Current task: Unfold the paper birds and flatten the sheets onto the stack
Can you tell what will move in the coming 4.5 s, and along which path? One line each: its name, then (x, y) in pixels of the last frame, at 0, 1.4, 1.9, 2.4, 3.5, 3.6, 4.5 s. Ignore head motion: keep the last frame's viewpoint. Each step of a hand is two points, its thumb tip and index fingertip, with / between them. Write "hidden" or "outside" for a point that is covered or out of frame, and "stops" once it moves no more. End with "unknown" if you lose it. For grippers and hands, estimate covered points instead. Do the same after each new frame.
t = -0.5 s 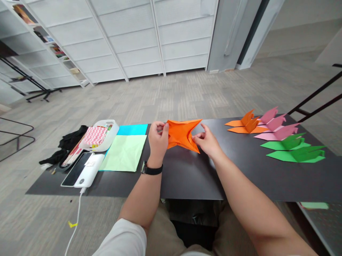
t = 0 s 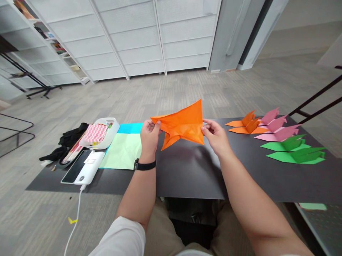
orange origami bird / creased sheet: (181, 125) (188, 123) (190, 131) (189, 130) (193, 156) (193, 156) (190, 152)
left hand: (159, 120)/(157, 123) (170, 131)/(171, 131) (165, 129)/(165, 128) (167, 131)/(169, 125) (190, 152)/(191, 145) (193, 154)/(191, 144) (196, 165)/(191, 147)
right hand: (201, 128)/(201, 121) (206, 127)/(207, 121) (208, 126)/(208, 124) (210, 125)/(208, 125) (200, 140)/(203, 136) (198, 139)/(197, 134) (194, 149)/(191, 139)

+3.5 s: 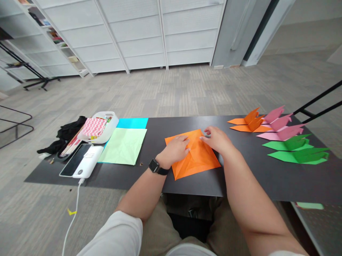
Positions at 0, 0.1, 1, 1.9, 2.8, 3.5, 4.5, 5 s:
orange origami bird / creased sheet: (193, 153) (193, 153) (191, 151) (189, 151) (188, 152) (199, 160) (123, 148) (124, 147)
left hand: (190, 148)/(191, 142) (193, 151)/(191, 141) (195, 162)/(192, 144) (196, 169)/(192, 145) (200, 170)/(197, 168) (186, 154)/(187, 155) (106, 158)/(95, 158) (135, 154)/(132, 144)
right hand: (201, 137)/(203, 133) (199, 136)/(198, 130) (194, 146)/(192, 136) (213, 168)/(205, 152) (214, 172)/(207, 163) (223, 169)/(216, 166) (235, 158)/(233, 151) (235, 158)/(229, 155)

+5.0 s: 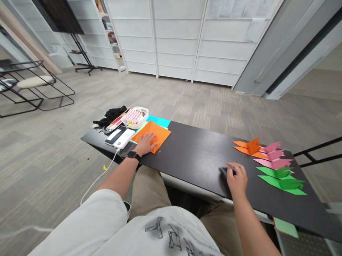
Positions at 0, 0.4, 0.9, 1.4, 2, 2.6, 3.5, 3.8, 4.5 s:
orange origami bird: (253, 150) (253, 150) (253, 150) (253, 150) (253, 150) (211, 161) (197, 163) (197, 164) (200, 168)
left hand: (157, 143)/(156, 136) (156, 140)/(153, 133) (155, 138)/(151, 132) (155, 138)/(152, 132) (187, 152)/(188, 146) (188, 149)/(190, 147) (199, 159)/(195, 156) (199, 160)/(196, 157) (202, 164)/(197, 161)
right hand: (230, 167)/(227, 165) (230, 167)/(227, 165) (231, 167)/(227, 165) (232, 168)/(228, 165) (249, 158)/(251, 154) (218, 164)/(215, 158) (207, 159)/(207, 153) (208, 159)/(207, 155) (215, 157)/(211, 157)

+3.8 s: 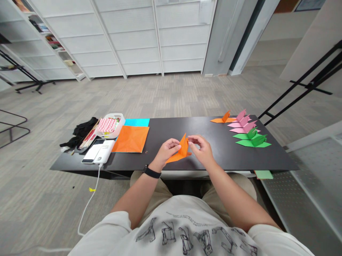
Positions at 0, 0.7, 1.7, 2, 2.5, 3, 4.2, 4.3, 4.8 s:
orange origami bird: (181, 151) (184, 153) (183, 142) (183, 139) (186, 137) (186, 144) (183, 146) (184, 146) (190, 151)
left hand: (182, 147)/(179, 145) (185, 149)/(181, 148) (181, 145)/(178, 139) (182, 143)/(180, 137) (186, 143)/(182, 140) (184, 144)/(183, 146) (179, 147)/(182, 146) (179, 147)/(182, 147) (183, 153)/(182, 154)
right hand: (189, 143)/(188, 140) (194, 139)/(191, 140) (188, 145)/(186, 143) (185, 144)/(184, 145) (186, 145)/(184, 147) (188, 148)/(185, 138) (188, 149)/(185, 147) (188, 149)/(185, 146) (193, 147)/(190, 149)

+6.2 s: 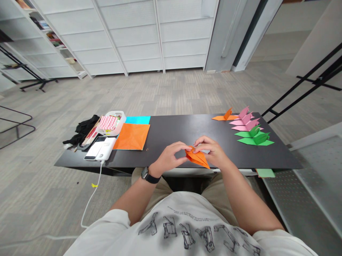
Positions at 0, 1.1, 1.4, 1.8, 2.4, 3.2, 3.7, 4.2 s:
orange origami bird: (197, 157) (192, 155) (190, 155) (187, 156) (186, 148) (182, 146) (183, 148) (185, 146)
left hand: (190, 158)/(191, 151) (181, 150)/(190, 151) (180, 150)/(188, 152) (180, 150)/(186, 153) (187, 151)/(187, 147) (183, 146)/(183, 145) (185, 147)/(185, 146) (181, 150)/(182, 152)
right hand: (194, 153)/(193, 154) (196, 151)/(191, 146) (198, 155)/(188, 146) (194, 155)/(186, 151) (193, 148)/(193, 150) (188, 151)/(187, 145) (188, 151)/(187, 148) (187, 149)/(190, 149)

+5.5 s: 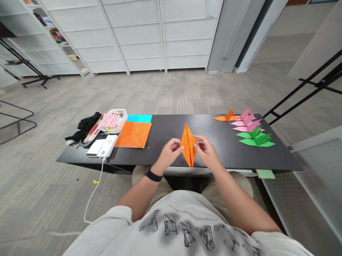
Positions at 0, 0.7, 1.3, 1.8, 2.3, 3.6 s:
left hand: (185, 147)/(181, 145) (185, 146)/(182, 139) (182, 145)/(183, 146) (179, 142)/(178, 140) (180, 146)/(178, 143) (180, 147)/(176, 132)
right hand: (195, 145)/(193, 138) (196, 144)/(192, 141) (198, 144)/(191, 141) (190, 148)/(190, 147) (195, 143)/(195, 145) (205, 137)/(205, 139)

